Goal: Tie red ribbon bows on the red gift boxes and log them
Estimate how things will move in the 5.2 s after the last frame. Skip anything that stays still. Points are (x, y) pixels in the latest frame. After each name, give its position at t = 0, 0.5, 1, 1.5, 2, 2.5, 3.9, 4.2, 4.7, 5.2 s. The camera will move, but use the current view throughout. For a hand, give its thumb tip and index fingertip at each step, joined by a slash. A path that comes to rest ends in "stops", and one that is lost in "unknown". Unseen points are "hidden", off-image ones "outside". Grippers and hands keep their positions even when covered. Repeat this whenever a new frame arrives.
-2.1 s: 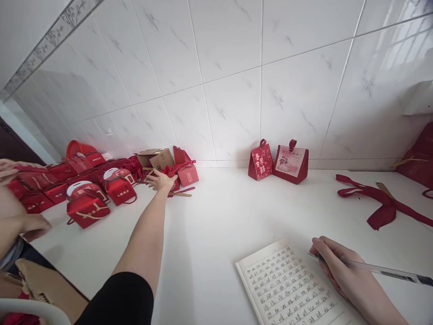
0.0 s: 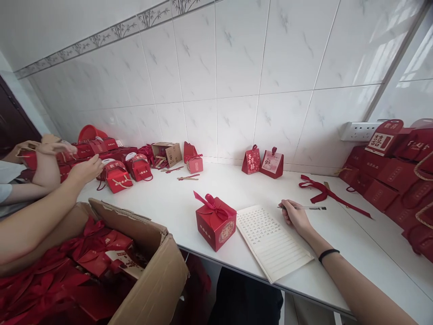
black and clear pen: (304, 208) (304, 208) (302, 208) (290, 213) stops
red gift box with gold emblem and ribbon bow: (216, 223) (216, 223) (216, 223) (217, 225) (232, 232) stops
right hand: (281, 201)/(280, 206) (280, 201)/(280, 206) (281, 199)/(284, 204) (294, 204)/(287, 197) (247, 202)/(252, 224) (242, 211)/(250, 223) (244, 207)/(244, 216) (243, 207)/(246, 215) (244, 224)/(243, 216) (247, 215)/(248, 223)

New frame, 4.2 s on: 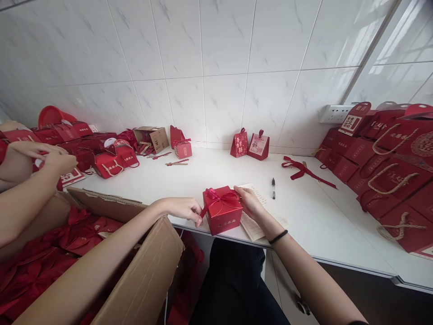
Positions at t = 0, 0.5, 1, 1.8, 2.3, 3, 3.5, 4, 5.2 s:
red gift box with gold emblem and ribbon bow: (223, 210) (222, 211) (222, 211) (222, 212) (222, 212) (221, 213) (224, 212) (223, 212) (159, 183)
left hand: (201, 224)/(197, 230) (207, 196)/(207, 191) (209, 193)/(199, 202) (209, 190)/(200, 205) (209, 198)/(203, 203) (210, 197)/(206, 197) (210, 196)/(203, 205) (210, 198)/(200, 206) (127, 184)/(146, 171)
right hand: (232, 185)/(235, 193) (233, 199)/(233, 193) (236, 191)/(237, 199) (230, 185)/(245, 202) (230, 194)/(240, 203) (230, 195)/(241, 206) (234, 194)/(243, 206) (237, 199)/(247, 212) unknown

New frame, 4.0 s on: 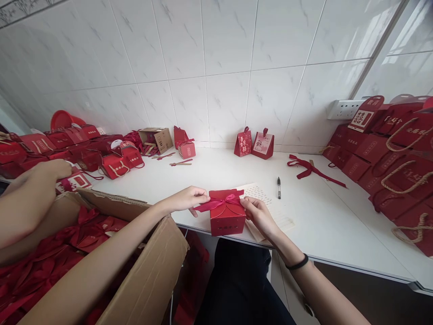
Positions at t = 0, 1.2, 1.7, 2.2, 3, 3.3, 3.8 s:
black and clear pen: (279, 188) hidden hidden hidden (223, 247) (223, 246) (219, 246)
red gift box with gold emblem and ribbon bow: (227, 212) (161, 184) (6, 308) (186, 218) (209, 246) stops
left hand: (214, 198)/(204, 206) (132, 185)/(150, 172) outside/(9, 308) (135, 212)/(172, 223) (177, 211)/(201, 243) (178, 210)/(204, 239) (178, 212)/(205, 241)

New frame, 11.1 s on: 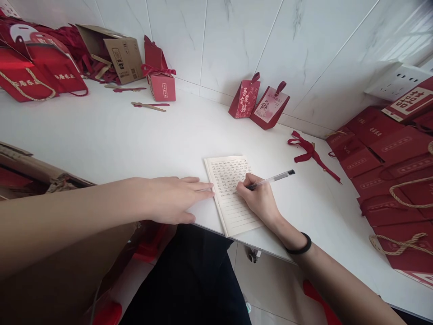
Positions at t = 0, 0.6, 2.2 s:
black and clear pen: (271, 180) (288, 176) (267, 178)
right hand: (242, 186)/(253, 192) (255, 174)/(267, 184) (259, 166)/(256, 168)

